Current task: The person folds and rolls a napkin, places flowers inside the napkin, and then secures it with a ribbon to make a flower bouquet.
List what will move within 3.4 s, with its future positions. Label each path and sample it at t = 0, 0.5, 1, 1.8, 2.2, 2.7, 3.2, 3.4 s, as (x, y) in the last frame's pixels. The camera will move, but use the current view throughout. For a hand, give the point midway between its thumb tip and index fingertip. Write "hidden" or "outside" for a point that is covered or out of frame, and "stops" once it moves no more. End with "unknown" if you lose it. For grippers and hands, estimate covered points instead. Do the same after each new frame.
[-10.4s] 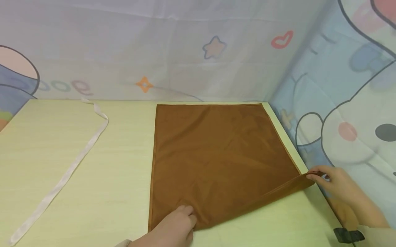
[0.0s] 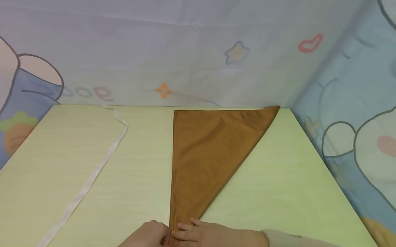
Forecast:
right hand: (183, 243) (190, 238) (201, 221) (222, 186) (232, 172) (238, 162) (232, 160) unknown

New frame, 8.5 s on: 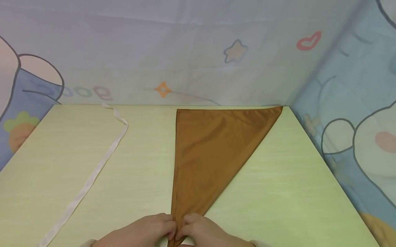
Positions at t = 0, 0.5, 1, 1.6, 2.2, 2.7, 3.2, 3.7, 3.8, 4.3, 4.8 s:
left hand: (171, 240) (173, 240) (176, 237) (178, 233) (174, 234) (177, 229) (180, 226) (179, 226) (180, 226) (183, 224) (182, 221)
right hand: (176, 237) (176, 240) (177, 235) (180, 231) (179, 236) (179, 233) (183, 231) (184, 229) (184, 228) (184, 228) (187, 226)

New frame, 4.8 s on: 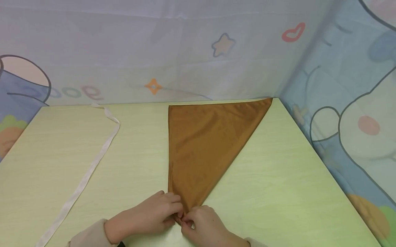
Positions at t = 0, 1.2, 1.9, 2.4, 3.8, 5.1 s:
left hand: (177, 214) (183, 210) (183, 209) (184, 207) (186, 201) (183, 197)
right hand: (182, 219) (185, 216) (186, 214) (187, 212) (190, 208) (192, 203)

